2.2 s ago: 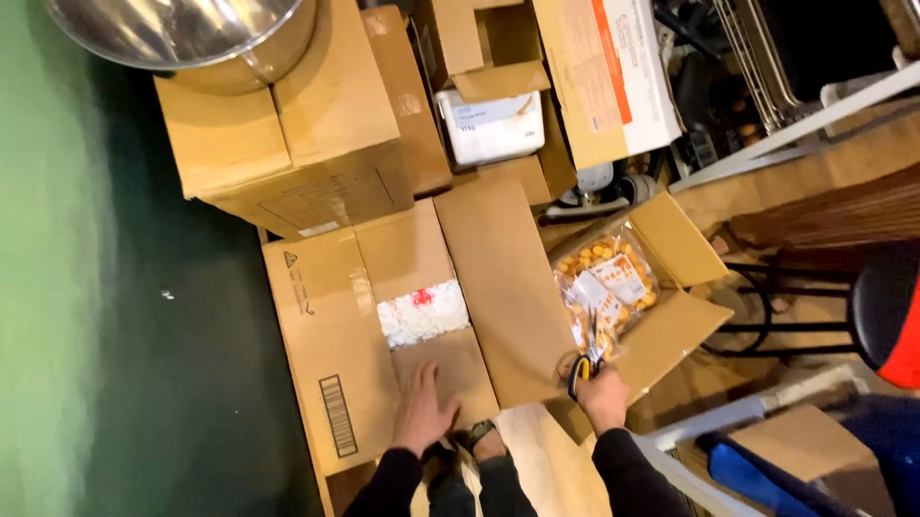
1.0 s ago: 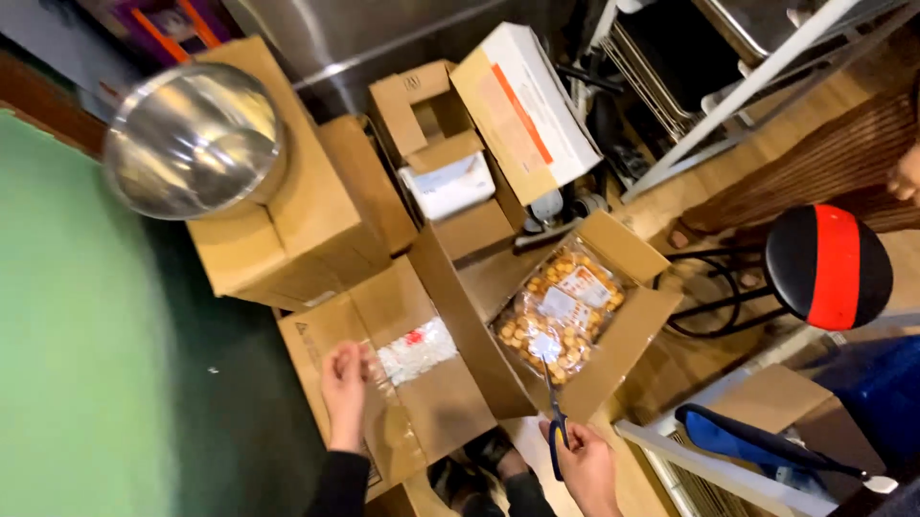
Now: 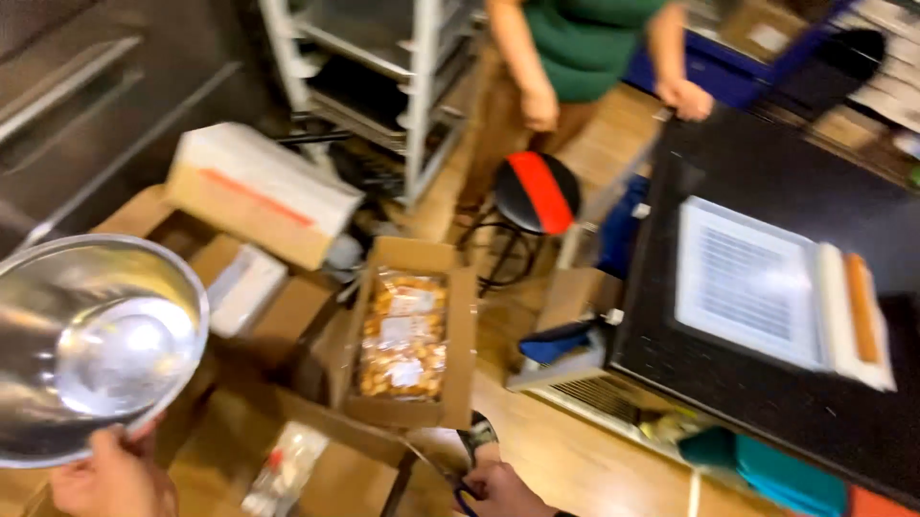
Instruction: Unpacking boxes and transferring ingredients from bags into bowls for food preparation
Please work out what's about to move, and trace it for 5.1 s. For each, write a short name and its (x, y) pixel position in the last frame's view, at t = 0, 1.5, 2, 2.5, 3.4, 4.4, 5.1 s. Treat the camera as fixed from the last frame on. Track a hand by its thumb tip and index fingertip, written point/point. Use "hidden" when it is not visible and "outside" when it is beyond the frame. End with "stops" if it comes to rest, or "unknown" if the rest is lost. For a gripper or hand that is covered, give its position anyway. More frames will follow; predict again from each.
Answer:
black and yellow scissors: (448, 480) hidden hidden (481, 389) (788, 510) outside hidden
steel mixing bowl: (89, 349) (178, 219) (150, 213) (170, 234) (545, 60) stops
left hand: (119, 427)/(108, 439) (194, 224)/(208, 251) (189, 228)/(181, 255) (225, 249)/(219, 256) (631, 434)/(623, 428) outside outside

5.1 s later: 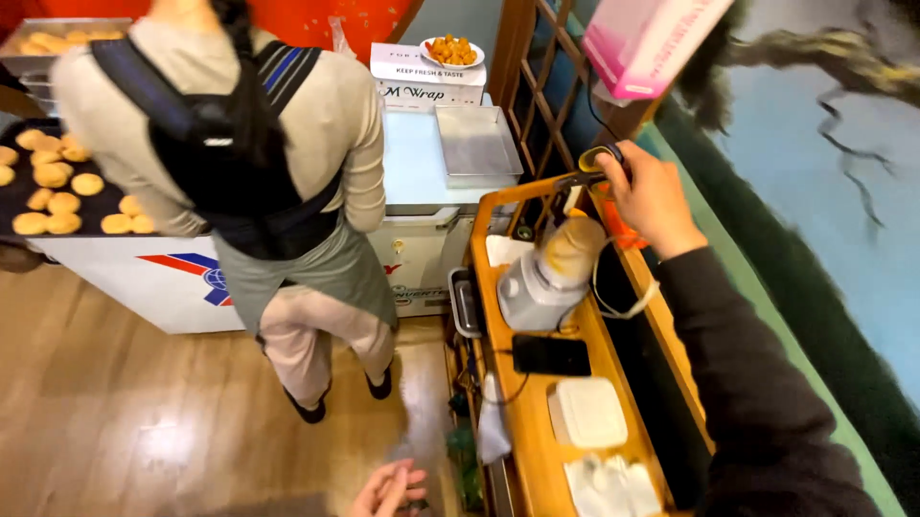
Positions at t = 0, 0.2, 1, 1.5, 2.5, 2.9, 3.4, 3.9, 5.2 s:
black and yellow scissors: (589, 171) (595, 154) (598, 217) hidden hidden hidden hidden hidden hidden
left hand: (404, 471)/(414, 464) (379, 443)/(388, 437) unknown
right hand: (604, 161)/(611, 170) (599, 134)/(621, 148) (591, 188)/(619, 182) (490, 208)/(497, 209) outside outside unknown

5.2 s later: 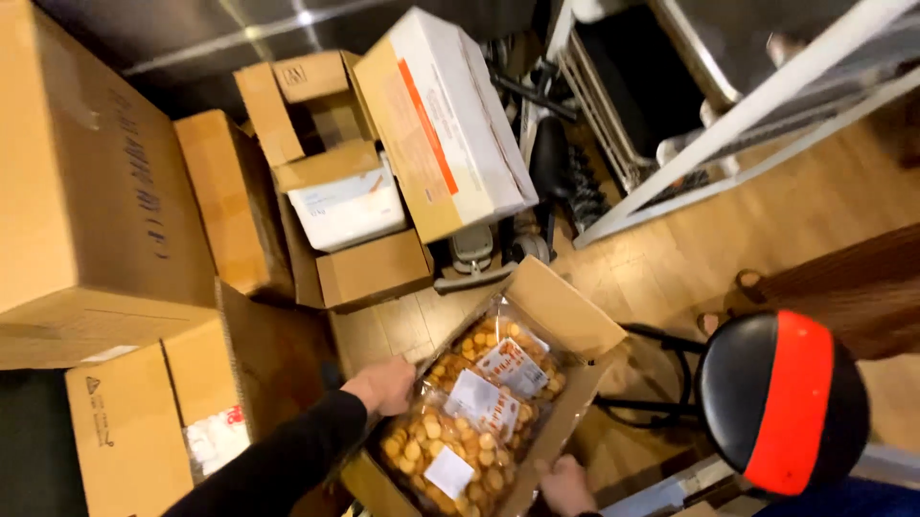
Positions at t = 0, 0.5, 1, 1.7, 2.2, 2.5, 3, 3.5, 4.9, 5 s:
open cardboard box of biscuit bags: (482, 409) (346, 307) outside outside outside outside outside hidden hidden hidden
cardboard carton of marshmallow bags: (201, 424) (201, 424) (201, 424) (201, 424) (201, 424) (201, 424) (229, 440) (284, 416) (235, 427) (237, 431)
bag of white marshmallows: (218, 438) (218, 438) (218, 438) (218, 438) (218, 438) (218, 438) (218, 438) (218, 438) (144, 452) (133, 456)
left hand: (405, 394)/(401, 392) outside unknown

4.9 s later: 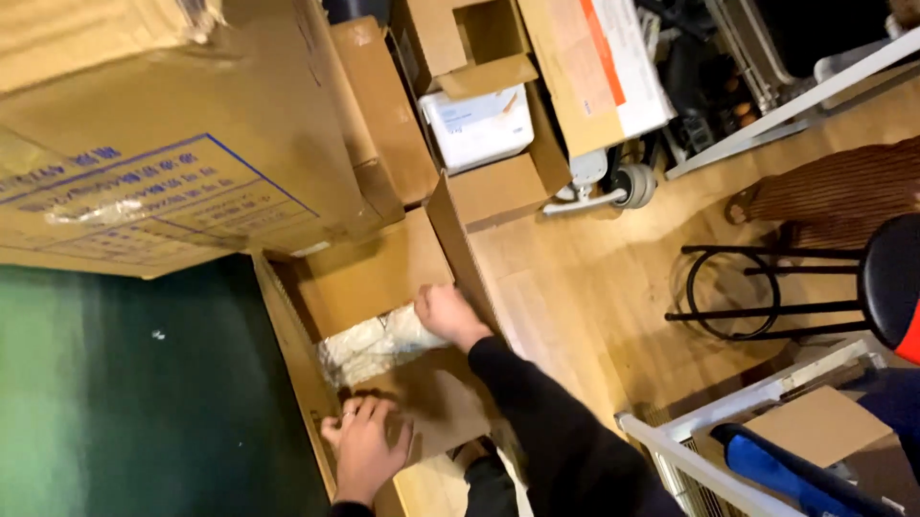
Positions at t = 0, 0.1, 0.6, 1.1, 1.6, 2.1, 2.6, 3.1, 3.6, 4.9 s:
cardboard carton of marshmallow bags: (385, 342) (389, 346) (419, 334) hidden hidden hidden hidden hidden hidden hidden
bag of white marshmallows: (381, 345) (394, 343) (643, 510) hidden outside outside outside outside hidden hidden
left hand: (407, 424)/(395, 416) (411, 424)/(401, 414) (444, 393)/(433, 382) unknown
right hand: (420, 300)/(428, 311) (424, 303)/(429, 317) outside outside outside outside unknown

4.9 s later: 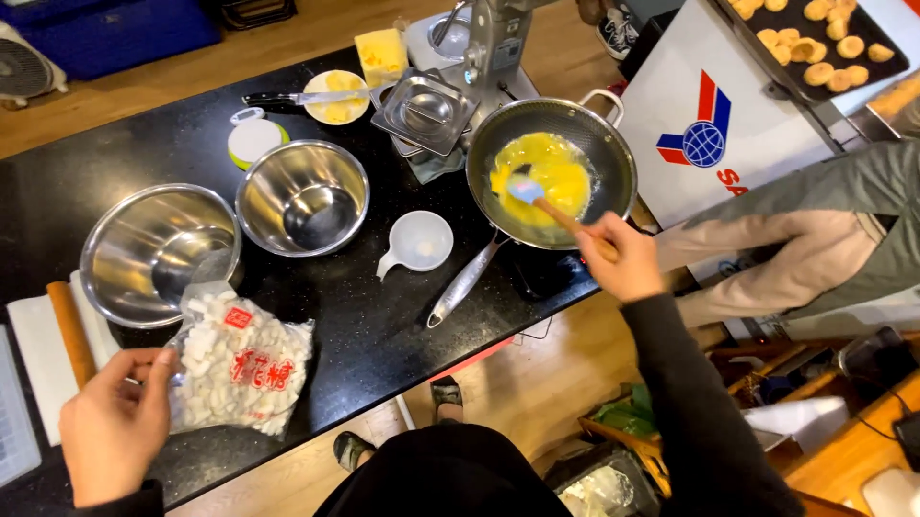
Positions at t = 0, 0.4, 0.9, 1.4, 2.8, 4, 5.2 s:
bag of white marshmallows: (241, 362) (248, 362) (285, 360) (307, 343) (319, 335) stops
blue spatula with wooden handle: (558, 215) (606, 217) (591, 203) stops
white plastic measuring cup: (420, 241) (420, 241) (420, 241) (420, 241) (420, 241) (420, 241) (436, 218)
left hand: (168, 357)/(169, 363) (197, 359)/(205, 368) (296, 361)/(300, 369) (182, 340)/(149, 309) (380, 382)/(333, 393) outside (152, 331)/(154, 355)
right hand: (586, 239)/(594, 246) (628, 244)/(636, 243) (391, 321)/(387, 301) (350, 304)/(338, 274) (469, 78)/(479, 73) (17, 449)/(81, 447) (417, 206)/(419, 199)

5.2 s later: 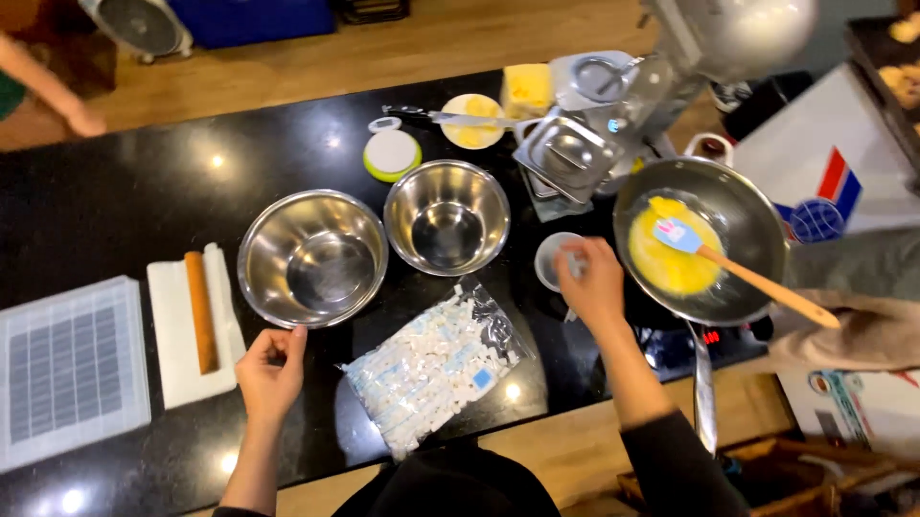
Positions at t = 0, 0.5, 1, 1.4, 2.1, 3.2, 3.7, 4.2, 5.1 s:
green and white kitchen scale: (391, 152) (378, 148) (356, 120) (361, 285) (307, 347) (316, 340) (316, 340) (316, 340) (303, 334)
large steel mixing bowl: (312, 258) (312, 258) (312, 258) (302, 230) (293, 229) (293, 229) (293, 229) (300, 231) (321, 217)
wooden rolling pin: (201, 312) (201, 312) (201, 312) (201, 312) (211, 288) (105, 374) stops
white parchment paper: (190, 325) (190, 325) (190, 325) (190, 325) (213, 314) outside stops
left hand: (298, 330)/(295, 352) (310, 401)/(311, 406) (326, 379)/(316, 376) (295, 286)/(285, 296) (225, 327)/(180, 325) (8, 462)/outside (63, 419)/(20, 428) (263, 267)/(252, 281) (314, 371)/(259, 345)
right hand: (564, 255)/(566, 248) (371, 158)/(395, 120) (347, 118)/(372, 99) (389, 319)/(350, 242) (341, 363)/(280, 341) (286, 423)/(279, 413) (268, 434)/(263, 428) (366, 435)/(370, 406) (348, 254)/(363, 260)

